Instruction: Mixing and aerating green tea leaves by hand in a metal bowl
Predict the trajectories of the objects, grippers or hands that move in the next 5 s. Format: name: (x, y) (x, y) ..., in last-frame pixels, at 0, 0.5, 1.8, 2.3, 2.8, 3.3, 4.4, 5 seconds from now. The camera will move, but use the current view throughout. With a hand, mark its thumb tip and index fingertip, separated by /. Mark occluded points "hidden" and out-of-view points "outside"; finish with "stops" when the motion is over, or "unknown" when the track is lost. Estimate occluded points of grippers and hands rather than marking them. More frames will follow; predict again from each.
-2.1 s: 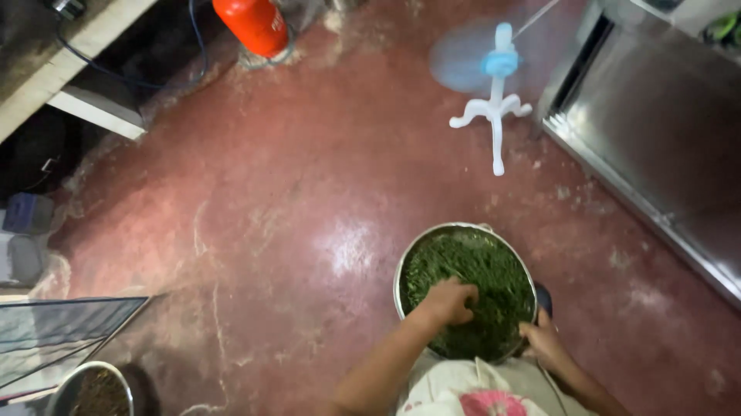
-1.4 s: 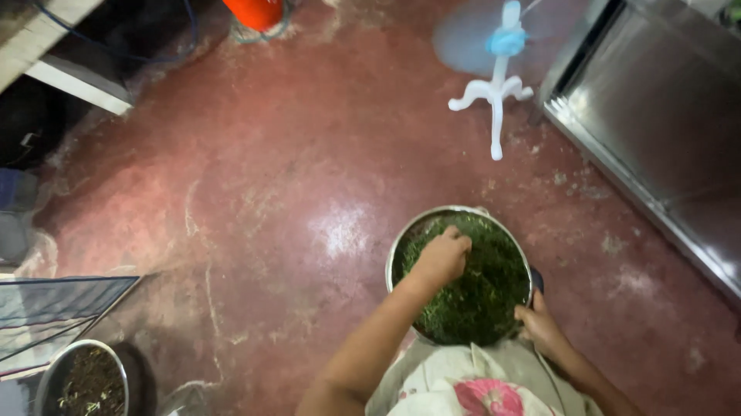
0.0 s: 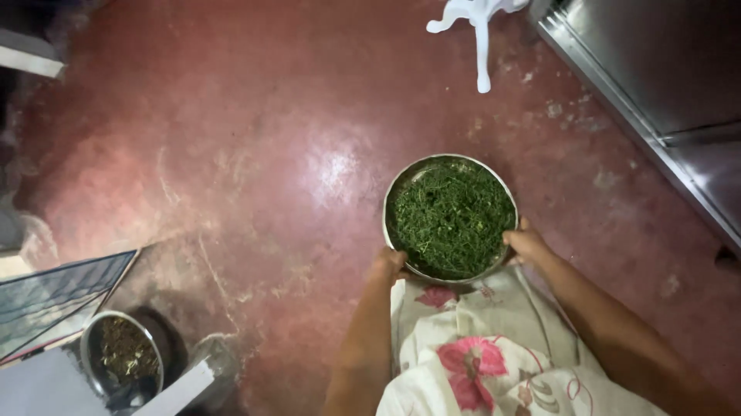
round metal sieve bowl: (450, 218) (451, 211) (476, 199) (484, 202) (489, 199) (484, 197) stops
heap of coarse green tea leaves: (452, 222) (451, 212) (470, 205) (477, 212) (478, 209) (476, 214) (460, 211) (463, 217)
left hand: (410, 254)/(403, 254) (412, 251)/(394, 242) (430, 243)/(411, 229) (437, 248)/(417, 232) (443, 247)/(423, 233) (438, 247)/(420, 231) (432, 248)/(417, 229) (432, 247)/(414, 226)
right hand: (500, 239)/(515, 221) (497, 231)/(519, 208) (463, 224)/(452, 204) (489, 211)/(483, 188) (505, 190)/(496, 172) (481, 218)/(460, 199) (468, 238)/(440, 221) (480, 205)/(467, 186)

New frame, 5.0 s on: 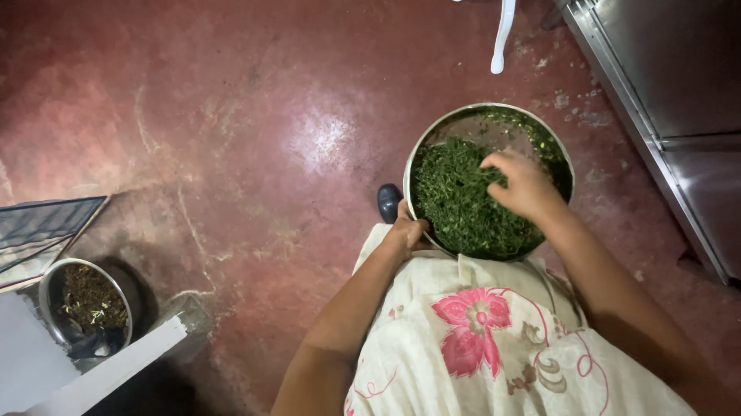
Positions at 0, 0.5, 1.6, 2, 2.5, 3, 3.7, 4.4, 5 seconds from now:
round metal sieve bowl: (490, 183) (486, 182) (489, 185) (487, 184) (492, 186) (487, 184) (481, 186) (475, 187) (472, 187)
left hand: (436, 224)/(418, 201) (436, 226)/(416, 199) (432, 226)/(417, 201) (433, 226)/(414, 202) (433, 228)/(417, 203) (431, 226)/(414, 200) (428, 232)/(413, 213) (427, 232)/(410, 214) (418, 236)/(407, 215)
right hand: (493, 188)/(483, 167) (507, 176)/(506, 151) (488, 186)/(488, 153) (494, 189)/(490, 163) (471, 196)/(464, 175) (487, 178)/(472, 162) (503, 185)/(495, 167) (502, 190)/(488, 159) (485, 178)/(474, 164)

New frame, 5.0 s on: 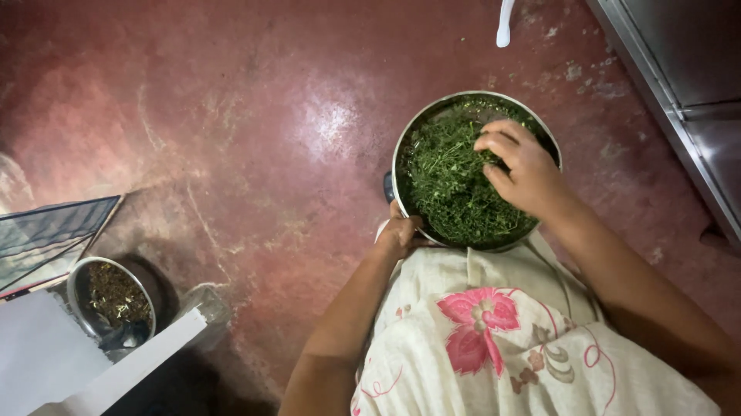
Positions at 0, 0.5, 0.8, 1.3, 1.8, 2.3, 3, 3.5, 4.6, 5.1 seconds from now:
round metal sieve bowl: (477, 171) (473, 166) (490, 153) (496, 109) (486, 64) (471, 46) (472, 45) (469, 38) (483, 33) (481, 29)
heap of coarse green tea leaves: (465, 180) (467, 173) (478, 166) (486, 113) (469, 47) (467, 43) (457, 27) (451, 11) (469, 25) (480, 29)
left hand: (423, 224)/(411, 203) (426, 217)/(414, 201) (436, 207)/(421, 187) (438, 158)/(414, 138) (436, 99)/(415, 90) (407, 73)/(405, 85) (412, 74)/(404, 79) (393, 51)/(403, 80) (421, 78)/(408, 64) (425, 79)/(408, 67)
right hand: (488, 164)/(475, 150) (503, 160)/(488, 145) (505, 148)/(491, 117) (507, 105)/(504, 70) (523, 28)/outside (517, 29)/(536, 2) outside outside (510, 25)/outside (535, 47)/(584, 39)

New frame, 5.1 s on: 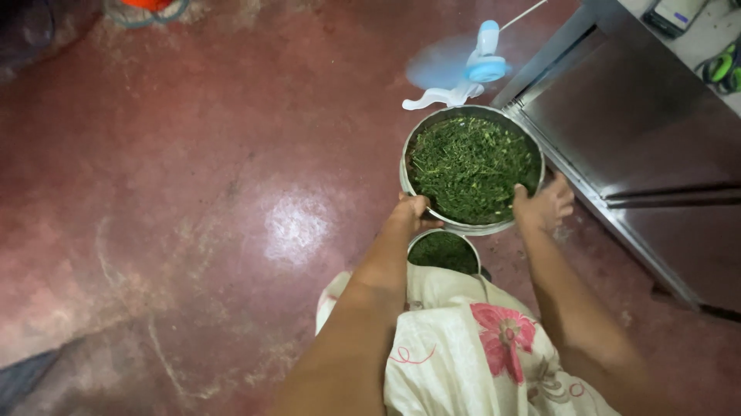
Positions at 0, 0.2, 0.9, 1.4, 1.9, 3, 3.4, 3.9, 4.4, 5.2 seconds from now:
round metal sieve bowl: (472, 169) (485, 172) (456, 202) (479, 195) (458, 188) (477, 187) (458, 178) (462, 194) (469, 195) (466, 203)
heap of coarse green tea leaves: (471, 169) (486, 170) (485, 210) (522, 202) (522, 195) (497, 193) (511, 197) (486, 206) (522, 207) (501, 210)
left hand: (430, 206)/(409, 195) (440, 206)/(430, 204) (485, 207)/(472, 159) (500, 161)/(520, 141) (491, 158)/(513, 138) (494, 150)/(492, 140) (502, 157)/(504, 147) (472, 206)/(483, 180) (512, 188)/(517, 163) (474, 207)/(493, 170)
right hand: (521, 182)/(556, 175) (519, 195)/(538, 210) (501, 228)/(505, 234) (521, 223)/(523, 234) (509, 212)/(514, 214) (529, 215)/(535, 219) (496, 234)/(502, 227) (511, 224)/(519, 218) (518, 219)/(521, 221) (519, 225)/(528, 226)

